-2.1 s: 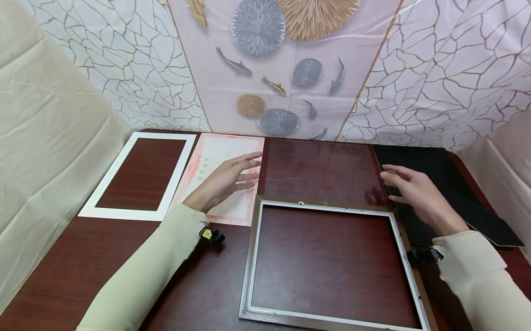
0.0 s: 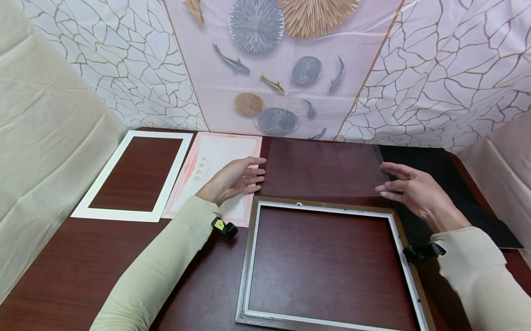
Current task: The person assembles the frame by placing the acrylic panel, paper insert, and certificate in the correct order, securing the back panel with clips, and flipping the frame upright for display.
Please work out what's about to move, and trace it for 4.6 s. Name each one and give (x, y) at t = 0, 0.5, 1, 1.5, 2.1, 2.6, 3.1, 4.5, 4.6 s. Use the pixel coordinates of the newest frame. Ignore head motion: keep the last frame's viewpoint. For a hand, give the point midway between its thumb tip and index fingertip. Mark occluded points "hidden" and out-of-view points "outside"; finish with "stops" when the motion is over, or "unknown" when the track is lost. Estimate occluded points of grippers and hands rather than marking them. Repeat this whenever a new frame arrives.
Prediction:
clear acrylic sheet: (324, 166) (326, 166) (327, 174) (327, 183) (326, 201) (327, 231) (329, 258) stops
left hand: (268, 161) (269, 160) (272, 165) (268, 179) (262, 199) (260, 222) (260, 244) (264, 251) (266, 253)
right hand: (386, 172) (394, 171) (403, 176) (401, 184) (398, 200) (400, 220) (405, 243) stops

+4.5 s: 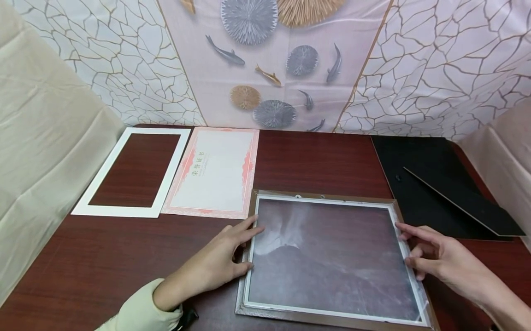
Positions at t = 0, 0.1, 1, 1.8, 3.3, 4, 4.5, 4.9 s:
clear acrylic sheet: (329, 254) (329, 254) (329, 254) (328, 254) (323, 233) (322, 212) (323, 202) (324, 201)
brown wooden picture frame: (329, 255) (329, 255) (329, 255) (328, 255) (323, 234) (322, 213) (323, 203) (324, 201)
left hand: (262, 245) (264, 247) (265, 245) (266, 260) (216, 224) (172, 191) (167, 187) (167, 188)
right hand: (405, 240) (405, 239) (404, 242) (397, 255) (362, 264) (360, 241) (358, 231) (359, 227)

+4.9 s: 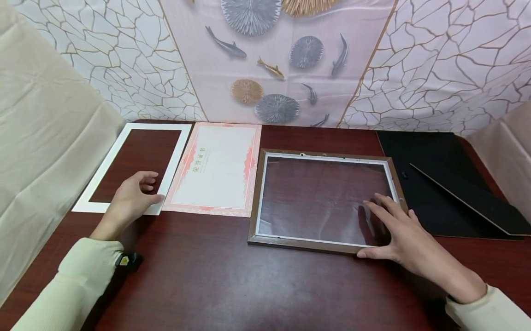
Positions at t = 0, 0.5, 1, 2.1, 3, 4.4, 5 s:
white paper mat border: (136, 166) (137, 165) (136, 164) (130, 158) (185, 163) (321, 187) (328, 193)
left hand: (168, 185) (170, 184) (168, 184) (161, 186) (184, 220) (288, 228) (296, 231)
right hand: (364, 225) (364, 225) (363, 225) (374, 224) (375, 224) (388, 218) (388, 219)

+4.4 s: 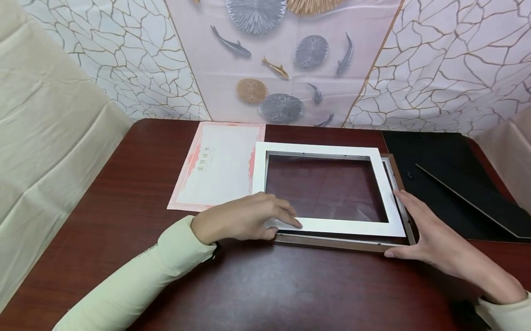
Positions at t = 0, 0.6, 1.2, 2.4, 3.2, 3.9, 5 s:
left hand: (292, 228) (299, 231) (300, 231) (249, 200) (196, 186) (203, 191) (181, 185)

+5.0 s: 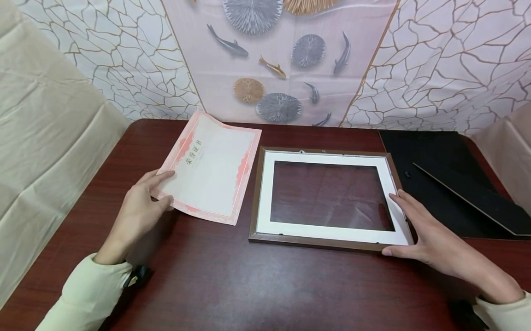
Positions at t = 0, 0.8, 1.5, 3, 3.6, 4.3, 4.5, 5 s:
brown wooden picture frame: (328, 196) (328, 196) (328, 196) (328, 196) (328, 196) (328, 197) (325, 196) (313, 198)
pink-bordered certificate: (209, 166) (207, 147) (261, 147) (334, 194) (330, 195) (328, 196) (325, 195) (314, 197)
left hand: (178, 185) (168, 175) (218, 178) (285, 232) (290, 237) (281, 230) (273, 229) (252, 212)
right hand: (390, 220) (389, 220) (390, 220) (405, 215) (398, 220) (396, 225) (393, 230) (382, 246)

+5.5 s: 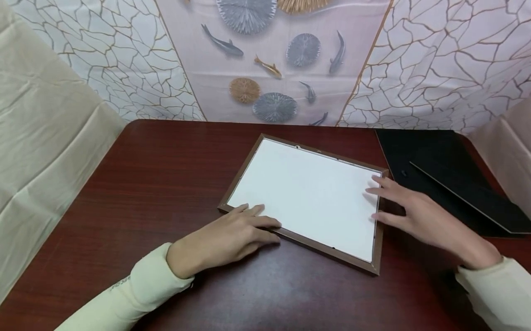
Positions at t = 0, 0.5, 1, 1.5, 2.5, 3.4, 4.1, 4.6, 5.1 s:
brown wooden picture frame: (308, 198) (307, 198) (304, 195) (305, 194) (299, 191) stops
pink-bordered certificate: (308, 197) (307, 197) (304, 194) (305, 194) (299, 190) stops
left hand: (275, 239) (270, 234) (253, 211) (261, 211) (271, 211) (265, 211) (262, 228) (257, 229) unknown
right hand: (373, 205) (361, 186) (369, 210) (362, 212) (350, 236) (356, 229) (455, 185) (482, 190) (487, 194)

